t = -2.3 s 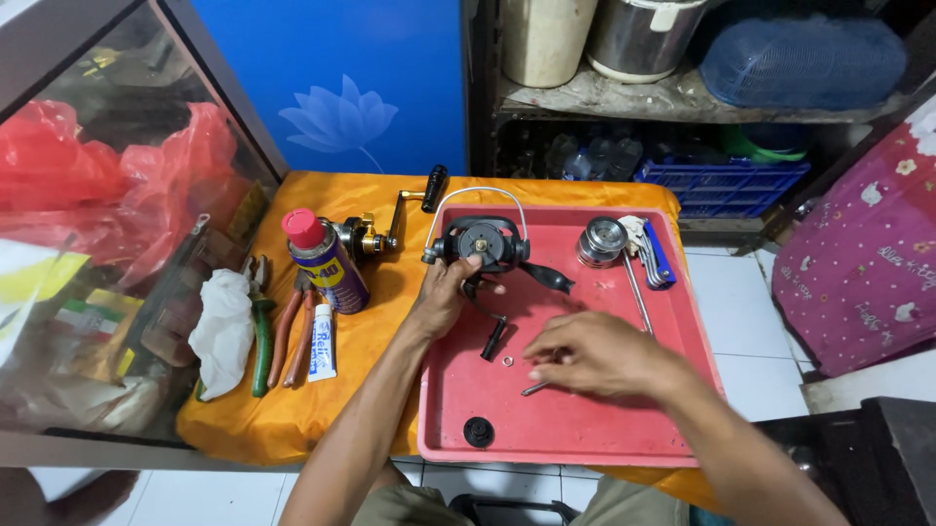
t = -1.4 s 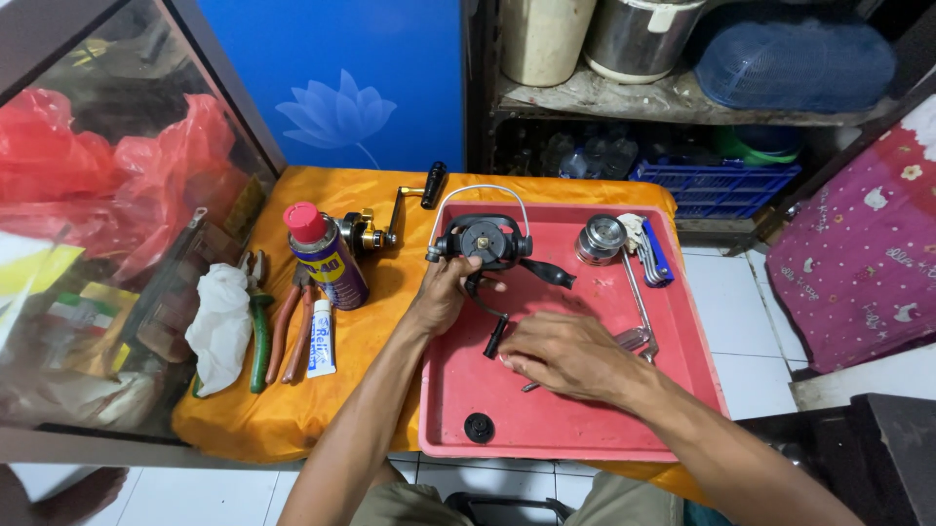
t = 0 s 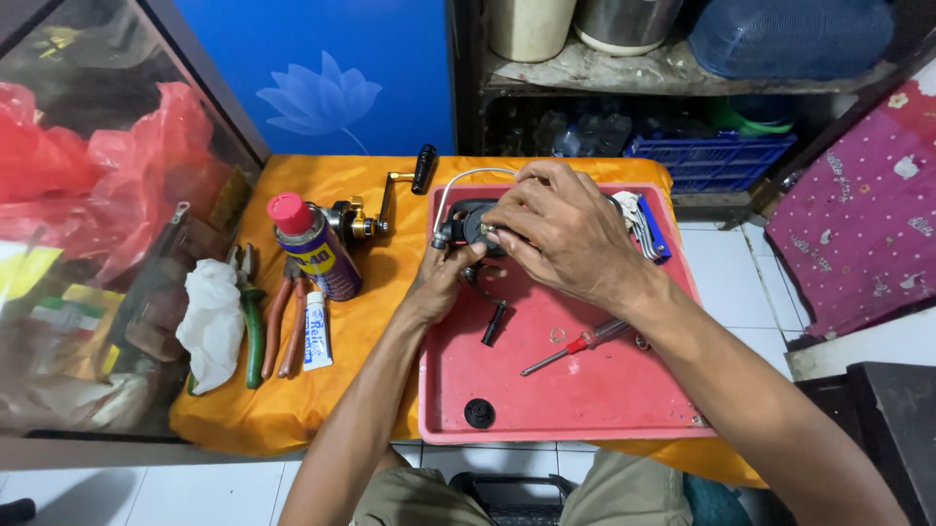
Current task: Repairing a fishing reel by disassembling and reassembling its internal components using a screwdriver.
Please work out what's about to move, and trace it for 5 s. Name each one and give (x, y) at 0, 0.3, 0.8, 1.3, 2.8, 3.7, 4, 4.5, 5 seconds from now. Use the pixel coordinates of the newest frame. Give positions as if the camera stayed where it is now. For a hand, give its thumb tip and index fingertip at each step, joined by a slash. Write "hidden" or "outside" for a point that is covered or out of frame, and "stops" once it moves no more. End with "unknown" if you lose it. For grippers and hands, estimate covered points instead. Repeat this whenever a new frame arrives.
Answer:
black spinning fishing reel: (474, 229) (472, 228) (476, 229) (478, 229) (488, 228) (491, 233) (491, 241) (496, 239) (503, 238)
small silver nut: (487, 229) (487, 230) (490, 228) (492, 228) (503, 230) (506, 229) (510, 234) (514, 239) (518, 236)
left hand: (492, 246)/(490, 222) (494, 251)/(492, 227) (496, 254)/(496, 228) (496, 250)/(500, 231) (496, 249)/(497, 224) (496, 251)/(492, 234) (503, 257)/(501, 246) (514, 258)/(514, 253) (519, 257)/(519, 255)
right hand: (494, 228)/(489, 218) (493, 230)/(489, 220) (498, 230)/(495, 220) (503, 229)/(497, 218) (499, 228)/(507, 224) (521, 233)/(517, 225) (515, 241)/(515, 242) (514, 243)/(510, 232) (524, 241)/(513, 232)

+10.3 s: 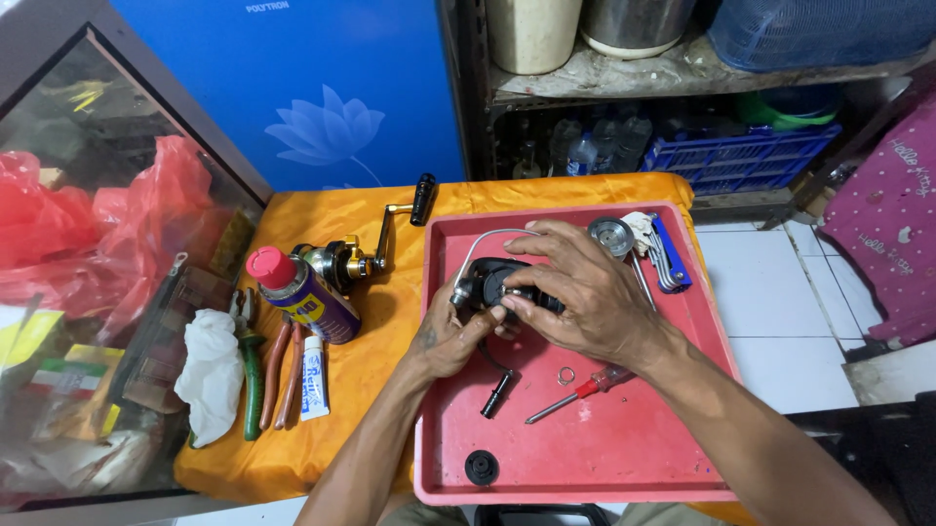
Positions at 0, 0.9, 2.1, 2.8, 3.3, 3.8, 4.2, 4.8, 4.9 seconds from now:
small silver nut: (507, 289) (507, 293) (509, 294) (509, 293) (506, 298) (498, 305) stops
left hand: (509, 317)/(511, 301) (509, 315)/(512, 296) (510, 316)/(512, 299) (507, 309)/(509, 295) (502, 305)/(501, 302) (499, 306)/(502, 287) stops
right hand: (509, 296)/(507, 282) (509, 296)/(510, 283) (514, 297)/(505, 284) (511, 297)/(516, 285) (512, 301)/(505, 286) (509, 305)/(496, 295) stops

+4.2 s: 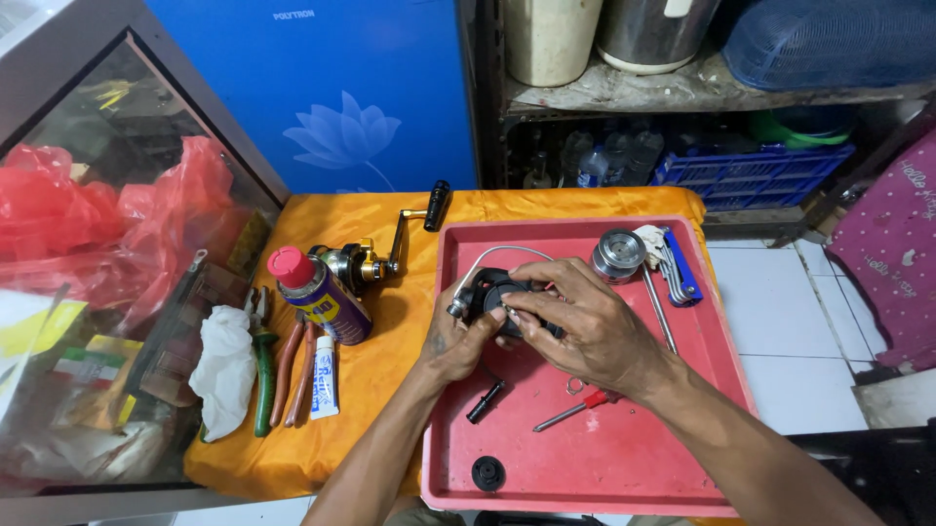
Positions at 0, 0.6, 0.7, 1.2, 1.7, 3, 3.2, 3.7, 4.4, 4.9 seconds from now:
left hand: (508, 309)/(514, 290) (507, 311)/(511, 297) (507, 311)/(511, 296) (522, 319)/(522, 307) (514, 312)/(513, 304) (513, 302)/(518, 304) (512, 300)/(519, 302) (510, 304)/(522, 301) (525, 309)/(535, 319) (523, 312)/(540, 310)
right hand: (521, 310)/(503, 300) (522, 312)/(507, 301) (520, 311)/(506, 299) (520, 308)/(508, 300) (519, 316)/(513, 301) (527, 304)/(532, 293) (524, 300)/(533, 293) (521, 302)/(533, 295) (522, 309)/(527, 296) (524, 316)/(524, 284)

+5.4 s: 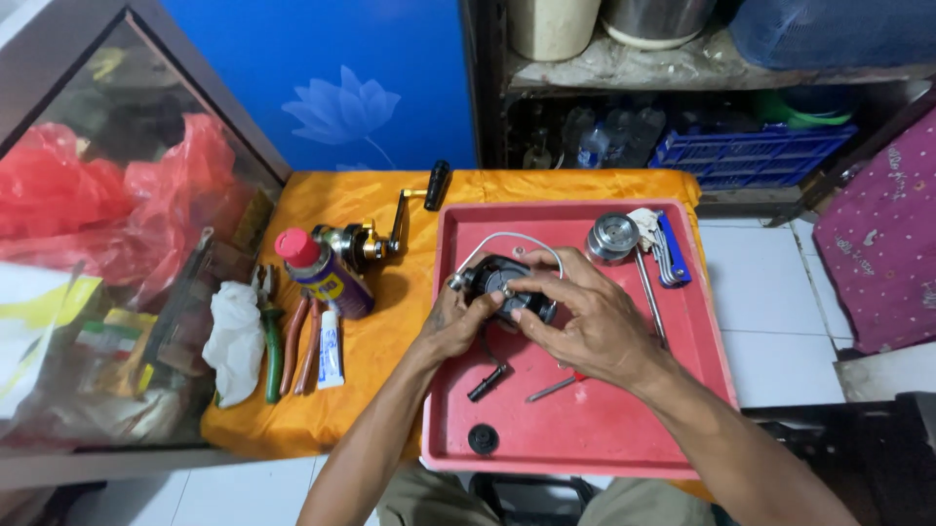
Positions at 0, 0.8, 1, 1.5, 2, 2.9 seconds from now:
black spinning fishing reel: (506, 288) (504, 288) (502, 288) (515, 297) (528, 316) (528, 319)
small silver nut: (507, 291) (511, 291) (511, 290) (521, 296) (531, 313) (532, 312)
left hand: (506, 288)/(513, 282) (509, 297)/(514, 284) (514, 299)/(518, 284) (515, 305)/(516, 286) (524, 318)/(535, 306) (513, 316)/(527, 306)
right hand: (517, 316)/(509, 287) (518, 305)/(522, 284) (522, 303)/(525, 287) (522, 304)/(525, 291) (547, 317)/(536, 306) (545, 317)/(535, 309)

